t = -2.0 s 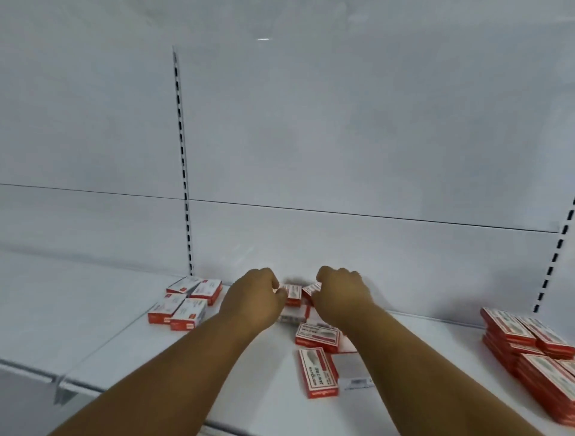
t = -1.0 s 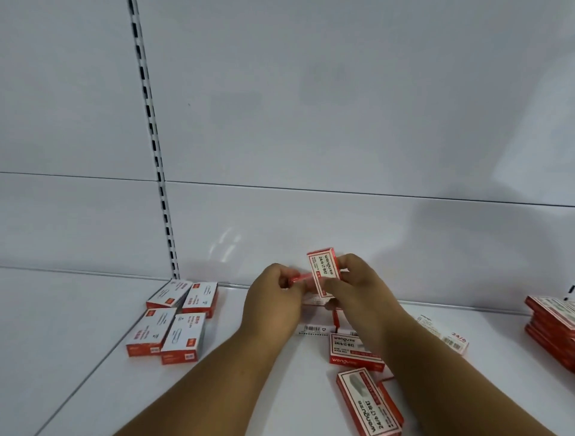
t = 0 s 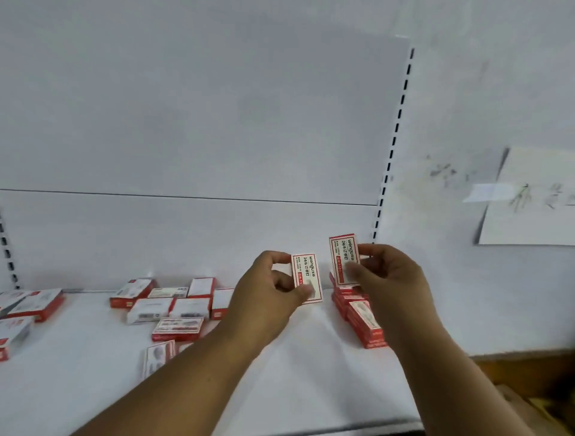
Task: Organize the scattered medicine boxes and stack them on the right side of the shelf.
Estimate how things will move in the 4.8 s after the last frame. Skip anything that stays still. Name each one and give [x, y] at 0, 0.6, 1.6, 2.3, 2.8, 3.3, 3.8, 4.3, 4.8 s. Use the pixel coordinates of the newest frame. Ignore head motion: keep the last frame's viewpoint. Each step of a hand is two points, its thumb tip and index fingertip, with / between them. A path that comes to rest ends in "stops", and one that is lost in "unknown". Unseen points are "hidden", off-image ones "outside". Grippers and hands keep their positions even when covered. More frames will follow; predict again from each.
red-bordered staple box: [306, 278] [378, 314] [371, 309] stops
red-bordered staple box: [345, 260] [399, 312] stops
white and red paper clip box: [150, 310] [150, 310] hidden [117, 291] [94, 286] [85, 285] [2, 275] [5, 297] outside
white and red paper clip box: [206, 358] [206, 358] [205, 342] [186, 291] [176, 263] [141, 270] [43, 281] [40, 295] [39, 296]
left hand: [314, 285]/[295, 259] [387, 309]/[376, 298] [170, 334]/[175, 313] [90, 299]/[94, 276] [54, 272]/[94, 287] [39, 271]/[65, 281] outside outside [95, 274]/[83, 280]
right hand: [351, 263]/[351, 250] [406, 303]/[415, 305] [183, 357]/[195, 322] [139, 321]/[145, 297] [188, 258]/[178, 257] [133, 280]/[138, 257] [31, 275]/[40, 270] [42, 274]/[52, 279] [161, 275]/[170, 269]

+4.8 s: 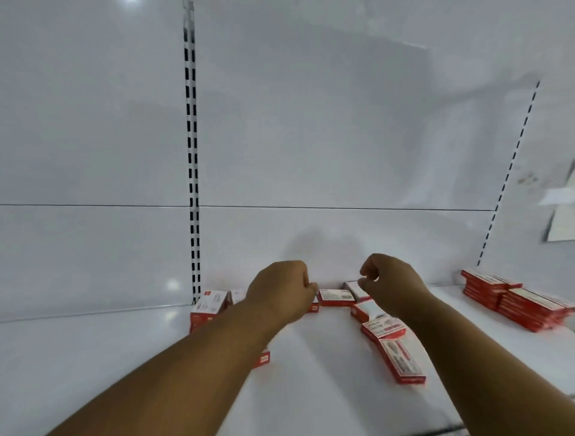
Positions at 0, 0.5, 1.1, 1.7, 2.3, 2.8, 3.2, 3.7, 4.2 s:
red-bordered staple box: [384, 327] [384, 327] [384, 327] [384, 327] [384, 327] [384, 327] [390, 329] [399, 332] [388, 282]
red-bordered staple box: [401, 360] [401, 360] [401, 360] [401, 360] [401, 360] [401, 360] [414, 342] [429, 321] [430, 273]
white and red paper clip box: [314, 304] [320, 292] [326, 268] [337, 255] [247, 288] [223, 343] [218, 341] [211, 339] [211, 339]
white and red paper clip box: [367, 311] [359, 312] [389, 264] [381, 265] [292, 284] [255, 340] [253, 338] stops
left hand: [314, 280]/[304, 287] [332, 309]/[336, 297] [320, 255]/[329, 267] [337, 262]/[336, 247] [228, 272]/[241, 277] [208, 324]/[196, 326] [286, 304]/[276, 300] [402, 331]/[385, 306] [393, 275]/[395, 268]
right hand: [361, 279]/[363, 274] [361, 317]/[368, 305] [405, 241]/[380, 256] [386, 260]/[374, 260] [298, 282]/[289, 269] [255, 321]/[264, 329] [313, 295]/[327, 309] [420, 325]/[429, 325] [431, 268]/[420, 258]

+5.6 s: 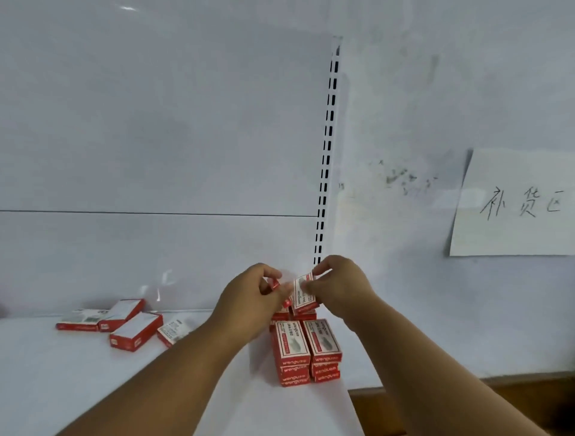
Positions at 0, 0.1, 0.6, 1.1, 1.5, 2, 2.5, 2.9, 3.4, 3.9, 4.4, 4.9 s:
red-bordered staple box: [274, 287] [279, 294] stops
red staple box with barcode: [81, 320] [81, 320] [81, 320] [81, 320] [81, 320] [81, 320] [81, 320] [81, 320] [81, 320] [76, 320] [126, 302] [108, 306]
red staple box with barcode: [174, 332] [174, 332] [174, 332] [174, 332] [174, 332] [174, 332] [174, 332] [174, 332] [174, 332] [162, 315] [150, 299] [146, 306]
white and red paper clip box: [121, 315] [121, 315] [121, 315] [120, 314] [119, 313] [99, 289] [58, 268] outside outside stops
white and red paper clip box: [137, 331] [137, 331] [137, 331] [137, 331] [143, 288] [135, 278] [102, 285] outside outside stops
left hand: [293, 279]/[285, 274] [292, 288]/[284, 283] [222, 289]/[225, 290] [92, 317]/[112, 294] [105, 306]/[120, 290] [75, 276]/[84, 274] [34, 263]/[26, 249] outside outside [16, 309]/[41, 297] [110, 292]/[114, 300] [90, 297]/[111, 301]
right hand: [300, 280]/[314, 275] [298, 286]/[310, 286] [239, 266]/[242, 262] [103, 338]/[129, 312] [152, 261]/[128, 287] [113, 278]/[133, 273] [97, 288]/[111, 264] outside outside [92, 310]/[116, 293] [168, 293]/[160, 291] [136, 273]/[151, 284]

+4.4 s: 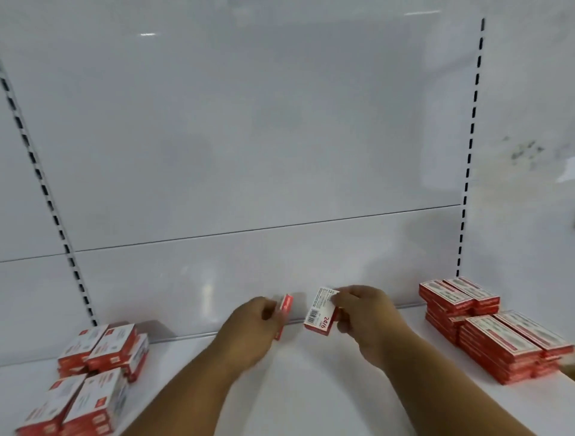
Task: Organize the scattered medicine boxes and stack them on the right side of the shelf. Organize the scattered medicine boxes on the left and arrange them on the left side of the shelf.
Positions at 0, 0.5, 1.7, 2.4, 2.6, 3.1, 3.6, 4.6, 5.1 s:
red staple box with barcode: [283, 316] [282, 321] [499, 322] [514, 327] [514, 327] hidden hidden hidden hidden
red staple box with barcode: [322, 310] [351, 317] [535, 319] [551, 325] [551, 325] hidden hidden hidden hidden
white and red paper clip box: [51, 405] [51, 405] [51, 405] [51, 405] [51, 405] [57, 399] [70, 389] outside outside
white and red paper clip box: [95, 399] [95, 399] [95, 399] [95, 399] [95, 399] [99, 389] [137, 383] outside outside
left hand: [285, 308]/[284, 315] [281, 315]/[294, 316] [505, 314]/[500, 321] [399, 349]/[383, 333] [270, 395]/[257, 370] [35, 403]/[35, 394] [44, 415]/[44, 380] outside outside/[142, 423]
right hand: [335, 302]/[325, 301] [325, 286]/[333, 296] [513, 299]/[520, 302] [404, 294]/[402, 281] [270, 342]/[279, 328] [56, 416]/[116, 378] [144, 378]/[144, 356] outside outside/[166, 411]

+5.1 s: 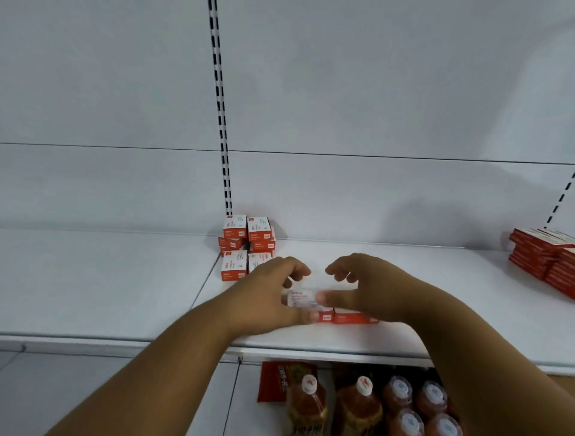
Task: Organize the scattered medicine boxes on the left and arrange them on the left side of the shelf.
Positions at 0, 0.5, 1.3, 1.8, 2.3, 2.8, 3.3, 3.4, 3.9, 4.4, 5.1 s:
white and red paper clip box: [234, 226] [234, 226] [234, 226] [234, 226] [234, 226] [237, 221] [250, 222] [248, 223] [250, 263] [264, 230] [294, 252]
white and red paper clip box: [259, 227] [259, 227] [259, 227] [259, 227] [259, 227] [259, 227] [263, 227] [266, 227] [284, 215] [313, 225] [346, 264]
white and red paper clip box: [234, 264] [237, 262] [260, 253] [307, 275] [313, 283] [305, 284] stops
white and red paper clip box: [260, 261] [257, 258] [317, 236] [343, 281] [337, 282] hidden hidden hidden hidden [345, 285] [345, 285]
left hand: [317, 311]/[312, 272] [247, 268]/[244, 249] [265, 248]/[272, 228] [306, 264]/[319, 264] [326, 283]/[327, 266] [242, 214]/[236, 209] [225, 222]/[232, 219] [223, 217]/[227, 221] [254, 251]/[251, 239] [257, 240]/[252, 208] [298, 231]/[288, 230]
right hand: [315, 293]/[323, 270] [247, 267]/[260, 247] [304, 250]/[318, 222] [354, 271]/[344, 268] [335, 281]/[333, 269] [273, 233]/[277, 225] [259, 226]/[269, 235] [270, 221]/[273, 225] [280, 221]/[286, 204] [315, 230]/[319, 218] [353, 254]/[351, 254]

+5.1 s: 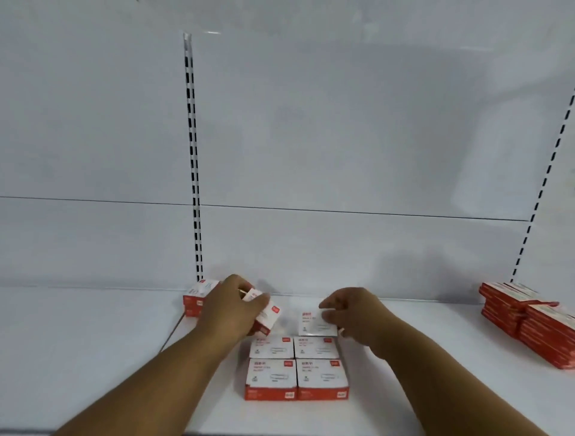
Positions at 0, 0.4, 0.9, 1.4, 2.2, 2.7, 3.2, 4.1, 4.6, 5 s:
white and red paper clip box: [199, 293] [199, 293] [204, 281] [209, 268] [272, 302] [277, 310] [271, 310] stops
white and red paper clip box: [248, 298] [248, 298] [248, 298] [252, 283] [308, 303] [300, 311] stops
white and red paper clip box: [262, 311] [277, 325] [272, 326] stops
white and red paper clip box: [317, 324] [304, 326] [309, 327] stops
white and red paper clip box: [193, 309] [193, 309] [193, 309] [193, 309] [193, 309] [193, 309] [211, 297] [243, 275] [245, 276] [251, 293]
white and red paper clip box: [231, 308] [231, 308] [231, 308] [231, 308] [231, 308] [231, 308] [231, 308] [284, 267] [310, 290] [297, 296]
left hand: [266, 289]/[256, 288] [279, 303]/[262, 313] [227, 276]/[227, 271] [208, 282]/[208, 249] [272, 296]/[278, 288] [275, 298]/[277, 292] [217, 288]/[211, 284] [241, 283]/[235, 255] [241, 276]/[245, 259] [247, 281]/[240, 290]
right hand: [324, 313]/[322, 313] [314, 316]/[307, 317] [275, 288]/[273, 280] [252, 296]/[261, 285] [314, 293]/[311, 287] [311, 301]/[304, 298] [284, 292]/[286, 291] [278, 264]/[285, 249] [321, 287]/[319, 281] [311, 292]/[306, 291]

